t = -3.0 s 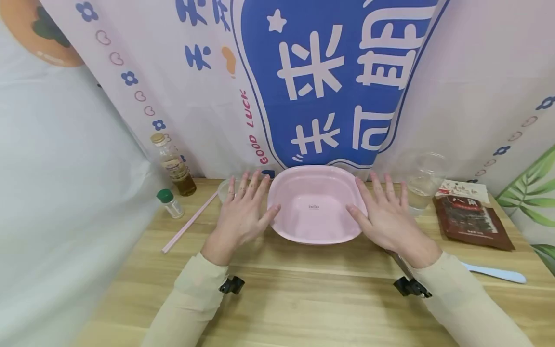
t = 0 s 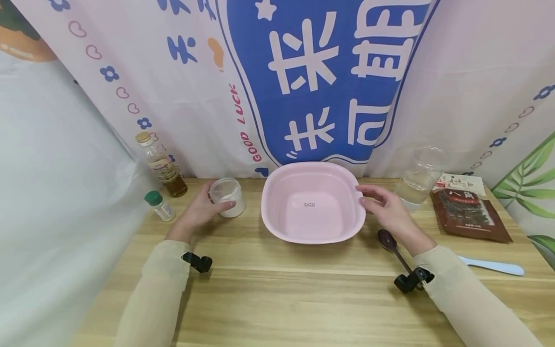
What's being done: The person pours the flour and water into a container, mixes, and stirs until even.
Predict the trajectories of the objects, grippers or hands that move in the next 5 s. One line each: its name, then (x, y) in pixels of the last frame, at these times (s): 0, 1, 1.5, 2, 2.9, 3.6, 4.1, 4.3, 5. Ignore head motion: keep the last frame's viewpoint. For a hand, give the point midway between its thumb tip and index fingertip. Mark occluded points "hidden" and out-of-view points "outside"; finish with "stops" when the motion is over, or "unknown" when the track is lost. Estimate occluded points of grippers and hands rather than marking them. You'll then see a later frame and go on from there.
small clear flour jar: (227, 198) (243, 187) (261, 182) (274, 182) (282, 187) (287, 190) (290, 191) stops
left hand: (220, 191) (236, 181) (253, 180) (267, 181) (278, 186) (283, 190) (286, 191) stops

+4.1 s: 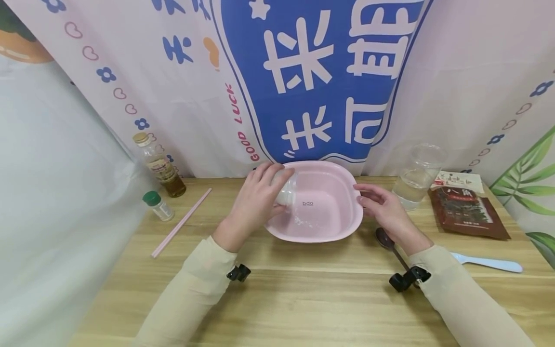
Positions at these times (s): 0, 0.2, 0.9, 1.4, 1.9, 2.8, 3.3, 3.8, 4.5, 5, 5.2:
small clear flour jar: (285, 190) (286, 190) (287, 189) (289, 189) (288, 190) (292, 189) (294, 188) (297, 190) stops
left hand: (283, 190) (284, 191) (286, 192) (287, 192) (286, 192) (290, 191) (291, 191) (294, 192) (293, 195) stops

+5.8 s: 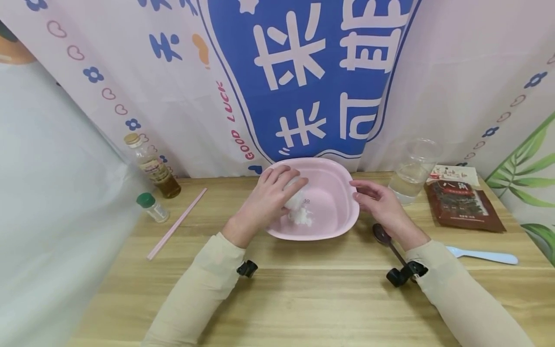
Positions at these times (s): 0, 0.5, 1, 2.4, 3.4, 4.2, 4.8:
small clear flour jar: (294, 195) (294, 194) (294, 195) (292, 194) (282, 190) (249, 181) (216, 191)
left hand: (292, 198) (291, 199) (291, 198) (290, 199) (278, 188) (240, 176) (203, 184)

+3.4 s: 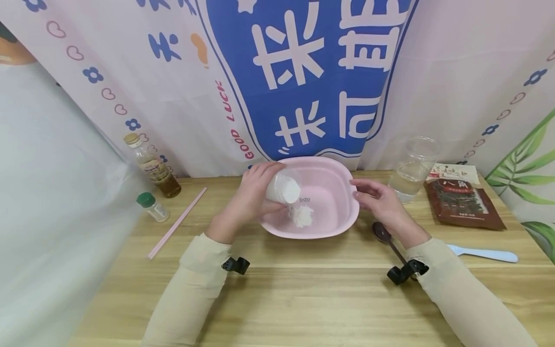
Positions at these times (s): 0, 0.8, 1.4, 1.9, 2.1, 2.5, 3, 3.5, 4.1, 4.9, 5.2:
small clear flour jar: (282, 189) (248, 180) (216, 190) (215, 197) stops
left hand: (278, 188) (240, 176) (202, 184) (203, 193) (204, 194) (201, 192) (200, 180) (222, 189) (242, 193) (255, 193) (256, 193)

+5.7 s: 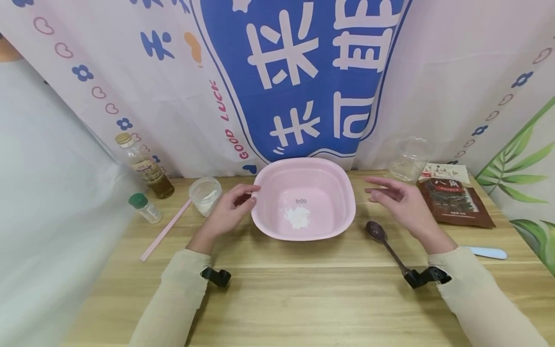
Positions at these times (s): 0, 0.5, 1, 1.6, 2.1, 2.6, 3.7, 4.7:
tall clear water jar: (405, 167) (405, 167) (405, 167) (405, 167) (405, 170) (403, 173) (392, 179) (370, 187)
right hand: (361, 186) (393, 190) (413, 182) (406, 168) (396, 166) (396, 166) (382, 173) (360, 183)

